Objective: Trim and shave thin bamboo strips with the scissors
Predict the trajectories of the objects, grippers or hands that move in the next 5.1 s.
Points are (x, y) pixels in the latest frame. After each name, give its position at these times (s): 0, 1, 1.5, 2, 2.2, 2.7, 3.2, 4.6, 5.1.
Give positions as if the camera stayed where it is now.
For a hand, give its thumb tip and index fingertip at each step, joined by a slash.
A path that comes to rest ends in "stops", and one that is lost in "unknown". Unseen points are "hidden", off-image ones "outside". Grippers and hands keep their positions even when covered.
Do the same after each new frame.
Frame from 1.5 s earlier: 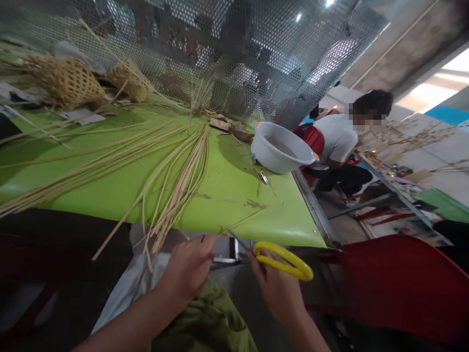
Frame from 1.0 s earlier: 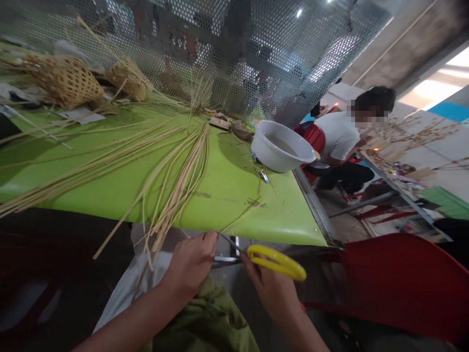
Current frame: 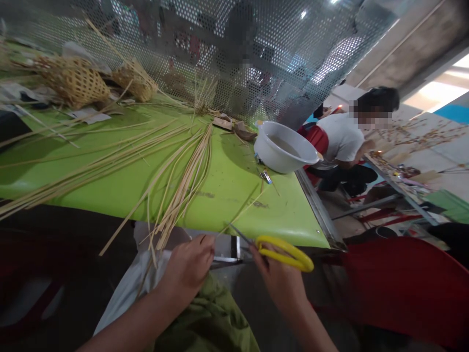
scissors with yellow and red handles: (264, 249) (261, 251) (268, 243) (267, 243) (265, 241) (263, 247) (253, 260) (259, 252) (253, 262)
thin bamboo strip: (226, 228) (224, 229) (227, 230) (226, 227) (225, 228) (227, 226) (231, 220) stops
left hand: (209, 247)/(212, 249) (201, 255)/(212, 247) (203, 251)/(213, 238) (209, 248)/(215, 238) (204, 251)/(209, 246) (205, 254)/(212, 255) (204, 252)/(210, 251) (208, 251)/(213, 252) (207, 249)/(212, 251)
right hand: (255, 250)/(254, 248) (254, 250)/(253, 250) (256, 247)/(255, 245) (259, 243)/(259, 239) (258, 242)/(258, 235) (250, 253)/(248, 252) (248, 254)/(245, 253) (251, 255)/(249, 251) (247, 255)/(243, 253)

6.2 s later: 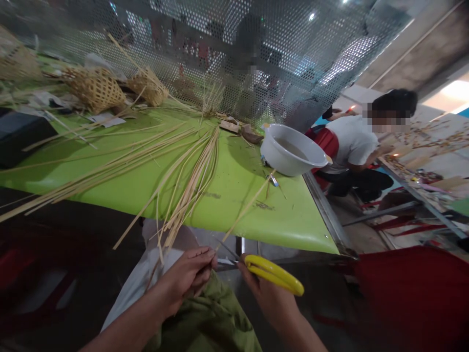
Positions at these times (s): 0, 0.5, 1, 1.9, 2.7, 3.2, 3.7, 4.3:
scissors with yellow and red handles: (254, 266) (264, 248) (257, 262) (255, 257) (255, 246) (250, 251) (247, 265) (247, 252)
thin bamboo strip: (234, 224) (234, 220) (233, 218) (231, 212) (227, 212) (222, 213) (217, 209) (219, 213)
left hand: (216, 252)/(215, 266) (215, 249)/(214, 260) (216, 245)/(218, 255) (208, 251)/(208, 263) (207, 251)/(209, 261) (204, 258)/(202, 270) (204, 256)/(201, 266) (200, 254)/(199, 267)
right hand: (247, 259)/(243, 261) (251, 255)/(249, 252) (244, 261)/(244, 257) (244, 255)/(242, 251) (243, 248)/(242, 245) (236, 255)/(235, 255) (233, 263)/(231, 261) (236, 257)/(234, 254)

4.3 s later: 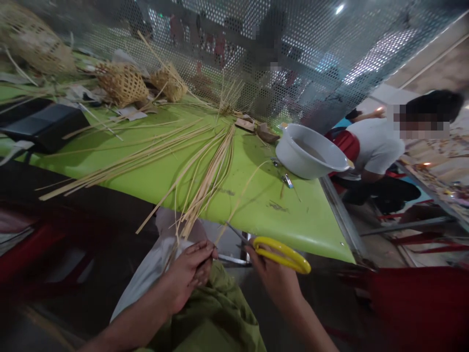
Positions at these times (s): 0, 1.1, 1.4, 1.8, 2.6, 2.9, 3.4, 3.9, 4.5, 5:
scissors with yellow and red handles: (261, 249) (257, 258) (255, 264) (256, 272) (284, 267) (285, 269) (285, 268) (290, 269) (328, 278) (344, 277)
thin bamboo strip: (234, 208) (230, 207) (227, 205) (227, 206) (195, 259) (130, 242) (158, 274) (186, 303) (302, 287) (283, 261)
left hand: (215, 246)/(214, 258) (211, 247)/(212, 261) (215, 247)/(216, 261) (218, 245)/(219, 260) (239, 298)/(227, 298) (248, 264)/(248, 264) (273, 262)/(279, 261) (260, 271)/(275, 260) (299, 322)/(312, 311) (286, 267)/(281, 278)
right hand: (250, 253)/(247, 251) (241, 262)/(240, 258) (241, 267)/(239, 259) (244, 271)/(239, 268) (269, 262)/(262, 264) (271, 263)/(264, 268) (281, 251)/(274, 263) (283, 254)/(277, 264) (318, 267)/(310, 271) (337, 268)/(320, 266)

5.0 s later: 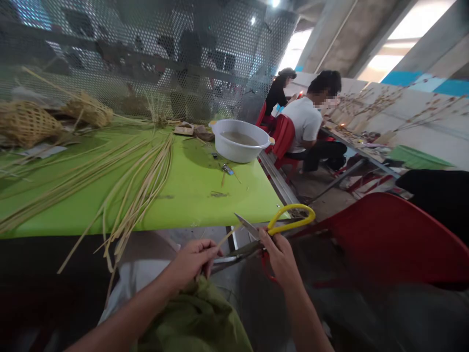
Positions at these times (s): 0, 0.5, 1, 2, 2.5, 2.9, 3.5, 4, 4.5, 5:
scissors with yellow and red handles: (269, 236) (255, 228) (244, 233) (239, 236) (242, 235) (234, 243) (235, 239) (235, 237) (242, 228) (233, 237)
thin bamboo strip: (221, 243) (199, 234) (197, 233) (199, 232) (199, 232) (198, 233) (198, 232) (197, 232) (198, 228) (199, 227)
left hand: (221, 248)/(223, 259) (198, 238)/(200, 248) (195, 235)/(198, 244) (198, 237)/(200, 244) (198, 235)/(201, 244) stops
right hand: (259, 231)/(255, 235) (242, 229)/(240, 230) (234, 235)/(237, 240) (231, 236)/(233, 237) (232, 237)/(233, 237) (228, 240)/(228, 240) (226, 240)/(227, 241) (226, 240)/(227, 241) (232, 230)/(235, 235) (226, 239)/(227, 240)

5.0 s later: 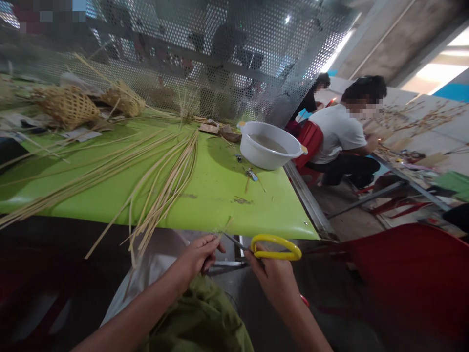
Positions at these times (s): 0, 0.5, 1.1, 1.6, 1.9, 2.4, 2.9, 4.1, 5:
scissors with yellow and red handles: (256, 249) (259, 250) (266, 242) (250, 260) (251, 260) (276, 205) (255, 196) (255, 204) (255, 204)
thin bamboo strip: (222, 233) (219, 236) (154, 287) (151, 286) (151, 286) (211, 234) (210, 229) (212, 230) (209, 250)
left hand: (222, 239)/(222, 251) (220, 239)/(218, 249) (214, 248)/(213, 253) (214, 245)/(214, 252) (213, 243)/(214, 249) (210, 235)/(213, 243) (210, 226)/(213, 233) (207, 236)/(205, 245) (195, 261)/(194, 275)
right hand: (250, 251)/(248, 250) (247, 254)/(246, 257) (255, 245)/(256, 245) (246, 256)/(245, 254) (247, 258)/(245, 258) (267, 194)/(269, 202) (254, 191)/(258, 190) (242, 240)/(243, 257) (255, 231)/(252, 242)

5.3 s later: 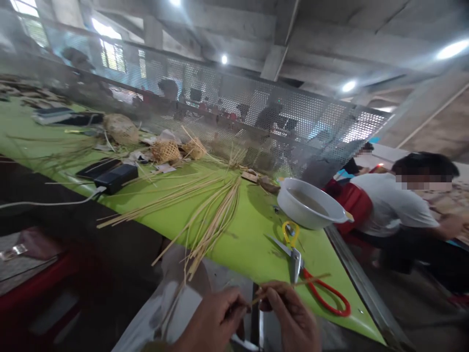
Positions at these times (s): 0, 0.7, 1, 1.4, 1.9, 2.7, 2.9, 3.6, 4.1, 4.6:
scissors with yellow and red handles: (299, 262) (299, 262) (299, 262) (299, 262) (296, 251) (303, 269) (302, 273) (311, 327) (317, 315) (304, 309)
thin bamboo strip: (256, 300) (241, 292) (236, 283) (245, 253) (254, 264) (259, 265) (260, 264) (262, 274) (263, 275) (267, 274)
left hand: (247, 307)/(248, 321) (216, 309)/(219, 317) (215, 297)/(217, 301) (228, 267)/(229, 274) (246, 266)/(251, 270) (258, 269)/(259, 273) (259, 268)/(260, 275) (261, 277)/(259, 288) (258, 283)/(258, 295) (261, 285)/(261, 298)
right hand: (268, 291)/(262, 287) (290, 264)/(274, 259) (275, 256)/(265, 253) (260, 241)/(258, 253) (309, 259)/(299, 250) (311, 288)/(304, 270) (306, 289)/(303, 271) (313, 312)/(309, 310) (307, 309)/(316, 330) (300, 307)/(308, 328)

